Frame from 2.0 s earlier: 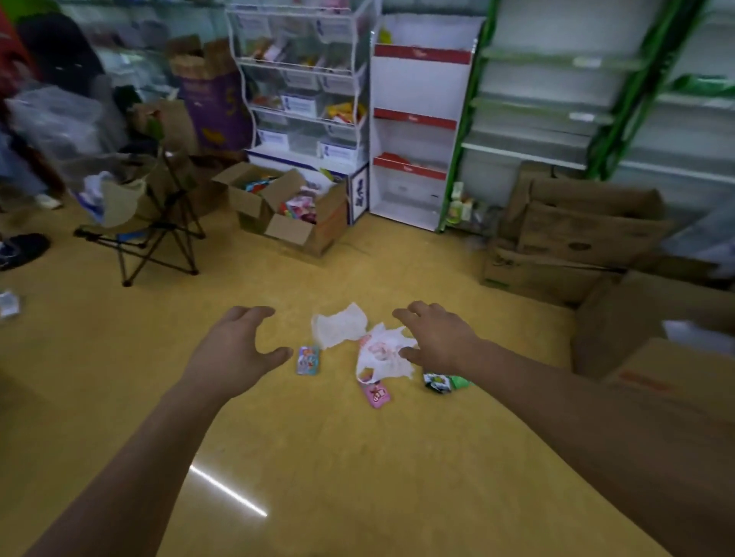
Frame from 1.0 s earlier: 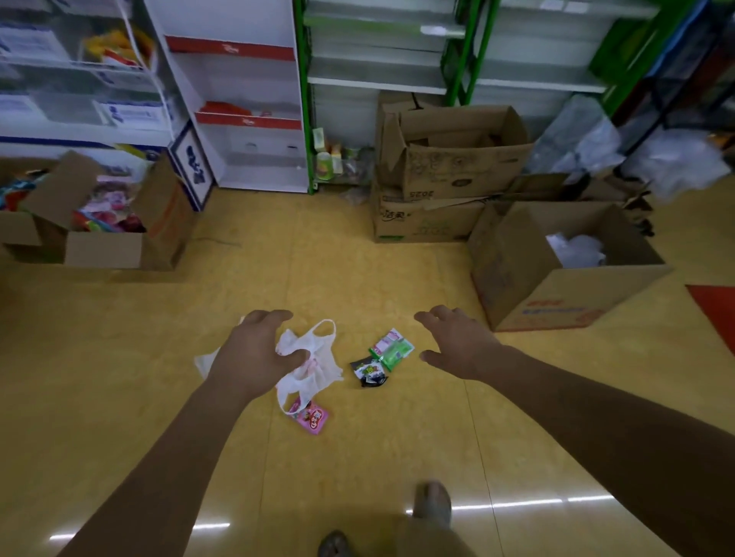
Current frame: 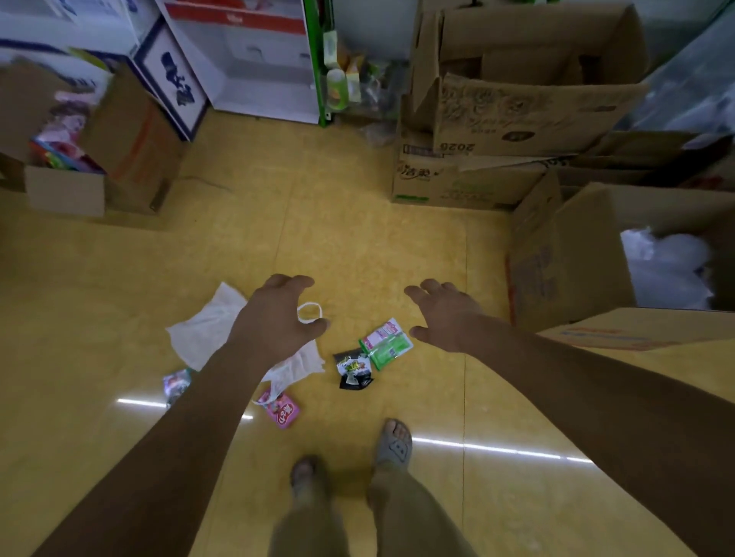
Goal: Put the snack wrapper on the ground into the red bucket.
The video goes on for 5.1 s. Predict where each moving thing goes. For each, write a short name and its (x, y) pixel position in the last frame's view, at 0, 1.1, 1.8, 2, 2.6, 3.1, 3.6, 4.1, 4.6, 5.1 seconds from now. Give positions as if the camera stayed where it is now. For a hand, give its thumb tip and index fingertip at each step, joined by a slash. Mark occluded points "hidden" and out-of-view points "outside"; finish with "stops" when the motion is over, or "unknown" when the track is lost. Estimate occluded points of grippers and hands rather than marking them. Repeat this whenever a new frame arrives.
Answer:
black snack wrapper: (354, 369) (354, 369) (351, 375) (347, 372) (317, 312) (287, 265) (202, 246) outside hidden hidden
green and pink snack wrapper: (386, 343) (386, 343) (387, 354) (388, 361) (362, 297) (334, 233) (273, 190) (69, 205) outside hidden
left hand: (327, 323)/(312, 279) (364, 377)/(350, 345) (348, 370)/(341, 361) (342, 366)/(336, 361) (308, 303)/(301, 297) (273, 254)/(258, 246) (180, 229)/(153, 217) outside unknown
right hand: (411, 328)/(409, 285) (387, 367)/(378, 331) (389, 364)/(381, 338) (390, 361)/(384, 343) (374, 295)/(364, 277) (364, 228)/(336, 205) (315, 169)/(268, 149) (85, 171)/(6, 155) outside unknown

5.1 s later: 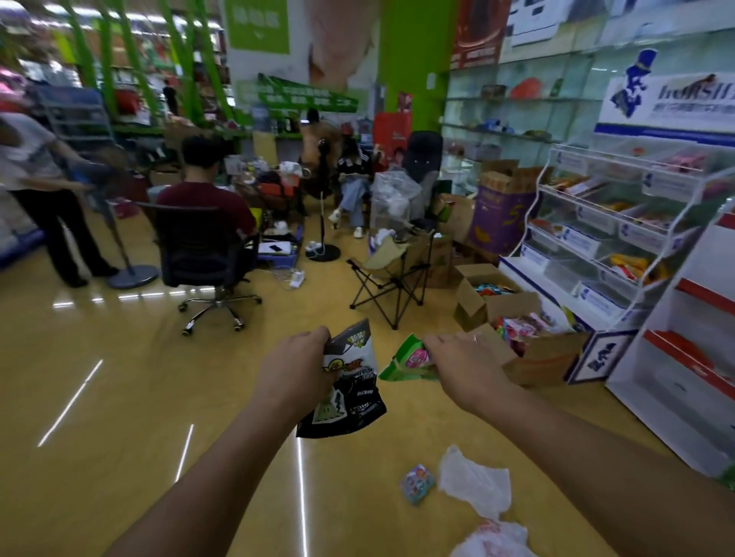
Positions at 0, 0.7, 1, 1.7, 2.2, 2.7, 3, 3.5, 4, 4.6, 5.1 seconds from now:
black snack wrapper: (342, 382) (173, 395) (128, 369) (6, 384) outside outside outside outside outside outside outside
green and pink snack wrapper: (412, 361) (256, 348) (202, 328) (73, 328) outside outside outside outside outside outside outside
left hand: (339, 365)/(328, 346) (163, 380)/(145, 366) (115, 358)/(97, 347) outside outside outside outside outside outside outside outside
right hand: (441, 367)/(426, 348) (276, 347)/(265, 333) (225, 322)/(210, 312) (102, 312)/(79, 309) outside outside outside outside outside outside outside

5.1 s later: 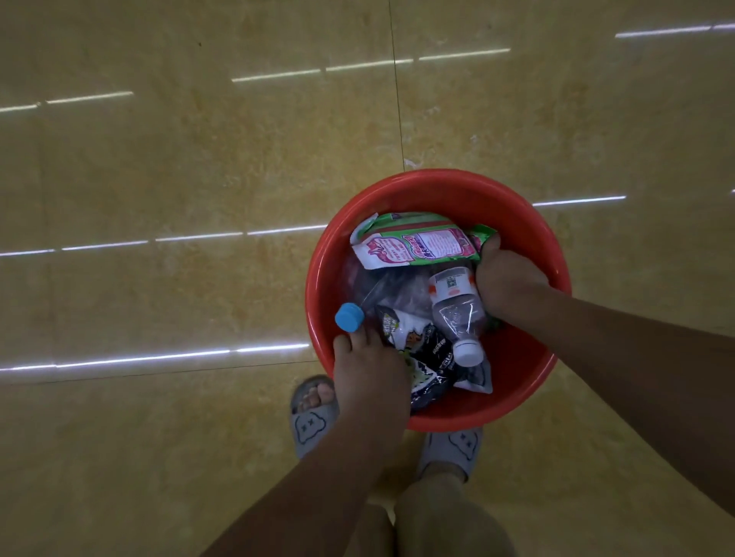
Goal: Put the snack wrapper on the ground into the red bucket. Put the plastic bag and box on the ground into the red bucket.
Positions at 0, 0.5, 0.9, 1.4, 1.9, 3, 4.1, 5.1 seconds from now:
black snack wrapper: (413, 354) (411, 344) (440, 369) (440, 369) (440, 369) hidden hidden hidden
green and pink snack wrapper: (481, 241) (487, 241) (500, 261) (500, 261) (500, 261) hidden hidden hidden
left hand: (385, 363)/(377, 356) (358, 346)/(358, 340) (411, 347)/(414, 326) outside unknown
right hand: (491, 266)/(498, 225) (499, 279)/(506, 267) (518, 257)/(512, 234) outside unknown

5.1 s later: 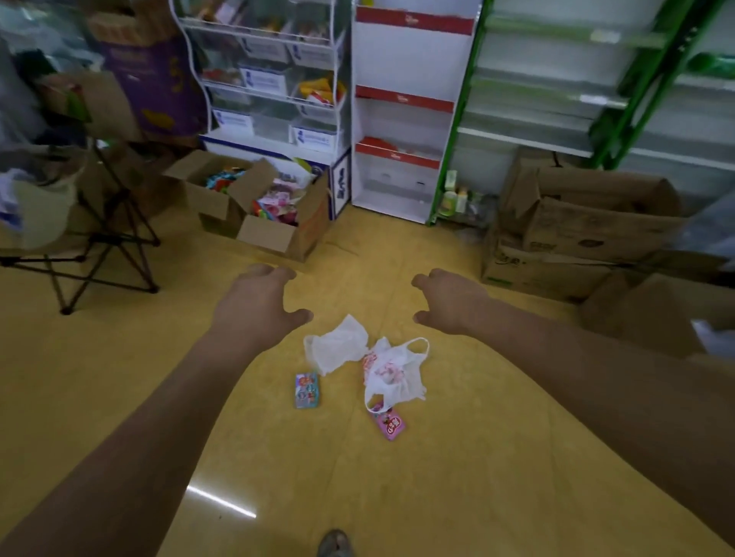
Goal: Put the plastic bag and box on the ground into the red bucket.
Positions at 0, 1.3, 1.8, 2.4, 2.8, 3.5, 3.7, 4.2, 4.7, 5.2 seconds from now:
white plastic bag with red print: (393, 373) (393, 373) (393, 373) (393, 373) (393, 373) (393, 378) (398, 379) (393, 344) (368, 287) (352, 227)
small pink box: (388, 421) (388, 421) (388, 421) (388, 421) (388, 421) (387, 413) (379, 411) (368, 378) (331, 323) (309, 264)
left hand: (315, 312)/(292, 271) (382, 285)/(366, 265) (390, 341)/(371, 330) (388, 381)/(369, 370) (394, 404)/(364, 390) (397, 409)/(370, 388) (390, 409)/(367, 384) (378, 373)/(358, 356) (342, 313)/(323, 300) (320, 253)/(301, 235)
right hand: (412, 315)/(416, 284) (438, 297)/(439, 273) (423, 337)/(421, 313) (398, 370)/(399, 348) (385, 382)/(381, 353) (395, 378)/(385, 372) (399, 377)/(391, 373) (394, 340)/(389, 340) (372, 280)/(366, 284) (357, 221)/(349, 226)

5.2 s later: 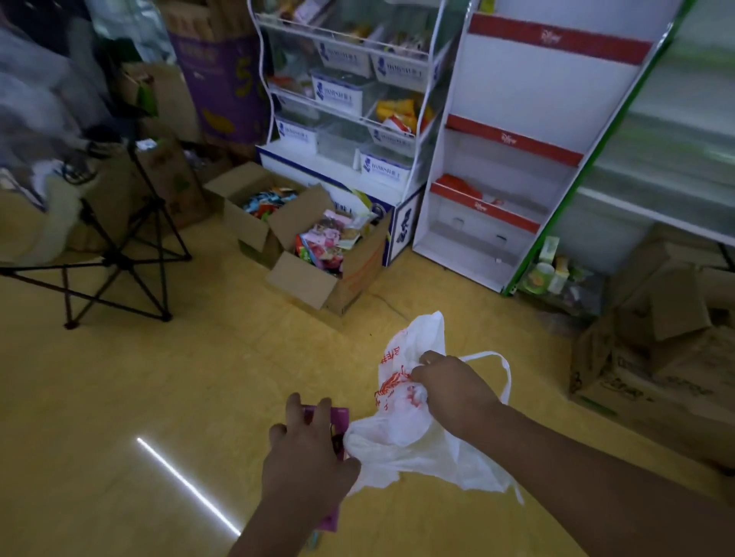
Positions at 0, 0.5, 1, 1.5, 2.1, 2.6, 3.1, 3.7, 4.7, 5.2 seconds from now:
white plastic bag with red print: (423, 411) (402, 358) (288, 382) outside hidden hidden hidden hidden hidden hidden
small pink box: (328, 462) (299, 452) outside outside hidden hidden hidden hidden hidden hidden
left hand: (353, 456)/(328, 394) (332, 442)/(285, 364) (201, 541)/(120, 433) outside unknown
right hand: (433, 387)/(416, 387) (396, 331)/(378, 329) (271, 356)/(232, 347) outside unknown

